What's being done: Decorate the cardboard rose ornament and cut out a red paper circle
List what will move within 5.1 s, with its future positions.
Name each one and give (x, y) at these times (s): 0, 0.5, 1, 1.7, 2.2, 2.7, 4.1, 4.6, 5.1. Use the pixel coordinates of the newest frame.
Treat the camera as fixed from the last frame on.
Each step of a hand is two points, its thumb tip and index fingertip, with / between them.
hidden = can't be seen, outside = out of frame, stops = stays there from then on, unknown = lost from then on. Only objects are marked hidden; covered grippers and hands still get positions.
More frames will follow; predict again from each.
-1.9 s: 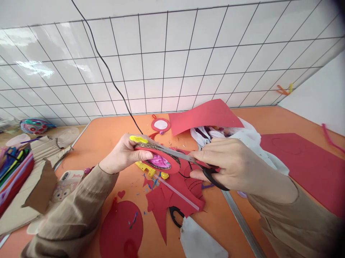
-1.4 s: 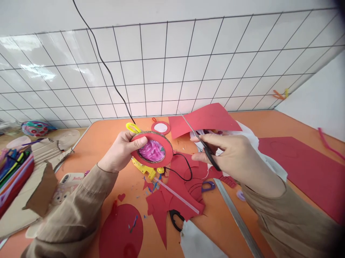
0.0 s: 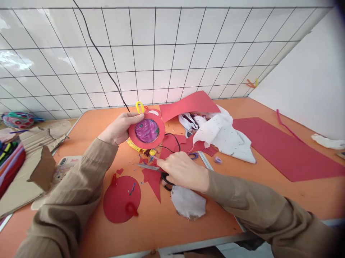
round red rose ornament with yellow loop: (147, 130) (149, 136) (150, 139) (167, 137) (183, 129) (196, 122) (226, 129) (224, 140) (221, 143)
black-handled scissors: (161, 170) (157, 168) (153, 167) (156, 167) stops
left hand: (146, 114)/(149, 119) (151, 117)/(151, 122) (153, 116)/(153, 123) (147, 109)/(153, 115) (139, 104)/(147, 116) (143, 107)/(151, 120) (163, 129)/(162, 133) (162, 131)/(161, 135) (160, 137)/(159, 141)
right hand: (170, 171)/(163, 167) (168, 183)/(164, 173) (159, 171)/(163, 165) (174, 138)/(178, 137) unknown

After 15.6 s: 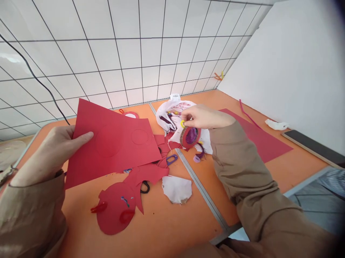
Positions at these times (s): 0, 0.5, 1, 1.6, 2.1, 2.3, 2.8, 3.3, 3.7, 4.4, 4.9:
round red rose ornament with yellow loop: (191, 135) (176, 125) (163, 148) (145, 143) (141, 143) (138, 143) (143, 144) (142, 146) (141, 145) (140, 141) (140, 141)
right hand: (184, 125)/(190, 125) (184, 101)/(187, 103) (165, 117)/(168, 120) (153, 126)/(159, 139) (149, 138)/(154, 144) (154, 140)/(143, 137) (151, 133)/(151, 140) (148, 134)/(154, 143) (148, 134)/(158, 144) (149, 130)/(158, 141) (148, 135)/(144, 132)

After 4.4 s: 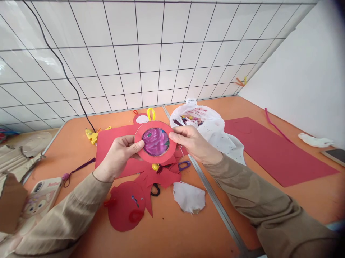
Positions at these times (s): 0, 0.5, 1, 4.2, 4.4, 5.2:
round red rose ornament with yellow loop: (155, 142) (154, 142) (155, 142) (199, 126) stops
red paper sheet with traced circles: (120, 142) (120, 142) (120, 142) (120, 142) (120, 142) (131, 149)
left hand: (147, 140)/(147, 146) (150, 144)/(149, 141) (150, 143)/(149, 141) (151, 152)/(153, 157) (132, 141)/(132, 143) (111, 138)/(104, 143)
right hand: (167, 133)/(174, 144) (165, 137)/(160, 134) (163, 139)/(159, 128) (205, 121)/(214, 125) unknown

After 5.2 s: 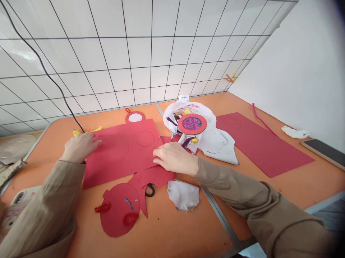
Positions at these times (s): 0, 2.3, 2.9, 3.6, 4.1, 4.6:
black-handled scissors: hidden (153, 155) (156, 159) (146, 169) (155, 146) hidden
red paper sheet with traced circles: (123, 150) (94, 122) (120, 125) (121, 99) (122, 91) (128, 120)
left hand: (102, 139)/(94, 145) (62, 116)/(60, 116) (82, 118)/(84, 117) (86, 118)/(83, 118) (83, 119)/(82, 118) (75, 119)/(76, 115)
right hand: (155, 159)/(162, 160) (159, 160)/(158, 156) (164, 162)/(160, 161) (159, 179)/(139, 174) (159, 148)/(155, 148) unknown

